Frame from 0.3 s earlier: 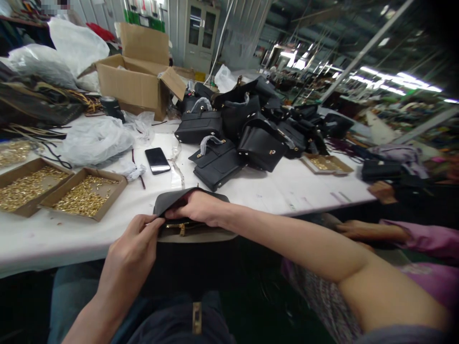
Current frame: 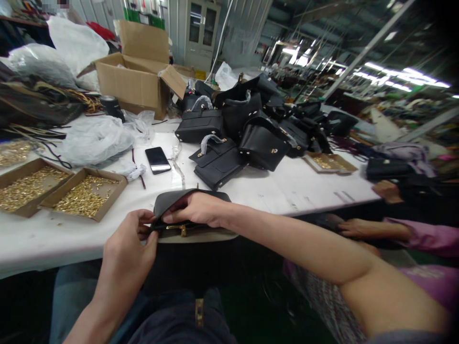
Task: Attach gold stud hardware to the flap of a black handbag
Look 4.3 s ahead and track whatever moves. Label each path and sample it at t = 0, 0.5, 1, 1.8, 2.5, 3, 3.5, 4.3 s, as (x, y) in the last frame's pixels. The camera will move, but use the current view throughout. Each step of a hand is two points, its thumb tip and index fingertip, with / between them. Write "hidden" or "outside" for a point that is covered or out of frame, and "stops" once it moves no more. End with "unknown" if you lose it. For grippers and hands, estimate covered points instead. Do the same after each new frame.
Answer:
black handbag with gold clasp: (196, 244) (193, 240) (194, 241) (192, 245) (206, 244) (207, 228) (205, 225) (203, 230)
left hand: (157, 228)/(151, 216) (161, 227)/(153, 221) (161, 231)/(154, 223) (160, 226)/(158, 217) (165, 214)/(167, 202) (166, 198)/(169, 195) (169, 197)/(170, 197) (166, 205)/(168, 204)
right hand: (164, 223)/(161, 217) (162, 228)/(161, 220) (161, 232)/(161, 220) (168, 231)/(153, 227) (178, 214)/(168, 213) (178, 205)/(172, 202) (183, 195)/(176, 194) (179, 212)/(170, 214)

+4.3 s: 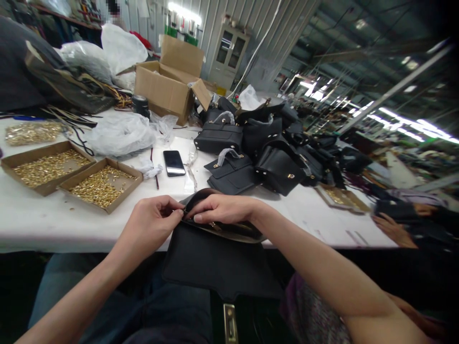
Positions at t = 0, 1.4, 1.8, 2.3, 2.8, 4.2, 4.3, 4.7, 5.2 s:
black handbag with gold clasp: (219, 246) (216, 253) (217, 255) (217, 257) (214, 258) (215, 256) (214, 256) (210, 258) (208, 257)
left hand: (186, 211)/(185, 210) (185, 220)/(177, 214) (183, 227)/(177, 217) (180, 227)/(179, 222) (181, 232)/(178, 225) (188, 229)/(193, 221) (186, 230)/(192, 222) stops
right hand: (196, 221)/(185, 221) (200, 226)/(199, 229) (199, 228)/(197, 229) (196, 226)/(194, 227) (194, 229)/(190, 230) (196, 223)/(193, 225) (194, 222)/(192, 224) (189, 225)/(186, 223) (190, 222)/(191, 221)

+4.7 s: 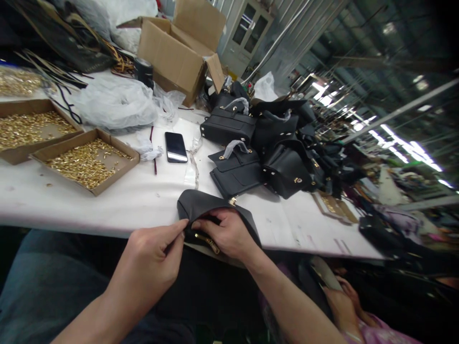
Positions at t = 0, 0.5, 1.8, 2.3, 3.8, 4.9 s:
black handbag with gold clasp: (214, 266) (211, 264) (206, 257) (211, 261) (210, 259) (220, 271)
left hand: (184, 232)/(195, 220) (187, 228)/(192, 218) (181, 226)/(194, 218) (192, 223)/(199, 225) (193, 233)/(204, 230) (187, 225)/(197, 230)
right hand: (192, 224)/(188, 220) (193, 220)/(193, 218) (200, 226)/(195, 222) (207, 225)/(200, 215) (208, 227)/(203, 220) (206, 226)/(193, 219)

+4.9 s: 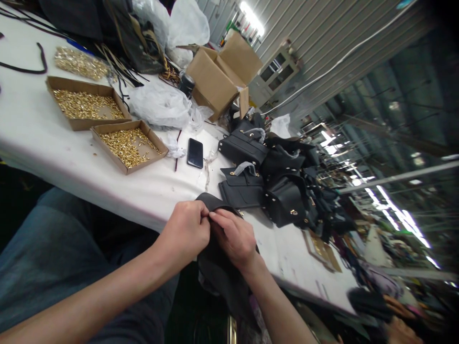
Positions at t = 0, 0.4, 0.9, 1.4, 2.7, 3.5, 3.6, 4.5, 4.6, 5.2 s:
black handbag with gold clasp: (224, 263) (231, 265) (229, 261) (232, 256) (236, 242) (235, 236) stops
left hand: (202, 219)/(210, 225) (215, 229)/(213, 217) (217, 233)/(213, 217) (246, 243)/(219, 209) (218, 199)/(217, 205) (222, 195)/(219, 200) (222, 194)/(219, 199) (220, 193)/(214, 200) (219, 193)/(214, 199) (217, 193)/(212, 196)
right hand: (216, 225)/(210, 215) (222, 222)/(217, 215) (222, 216)/(221, 209) (220, 204)/(223, 197) (227, 204)/(225, 193) (229, 199)/(225, 192) (229, 198)/(226, 191) (226, 197)/(224, 189) stops

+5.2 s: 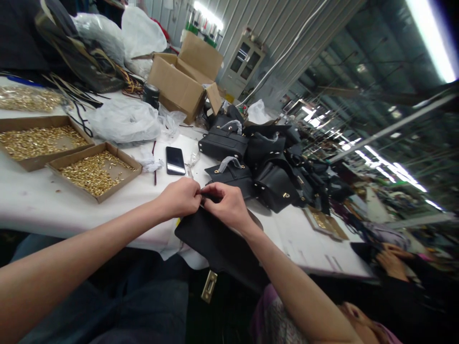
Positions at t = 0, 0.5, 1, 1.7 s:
left hand: (197, 199)/(192, 203) (200, 197)/(200, 202) (202, 200)/(197, 205) (204, 203)/(198, 212)

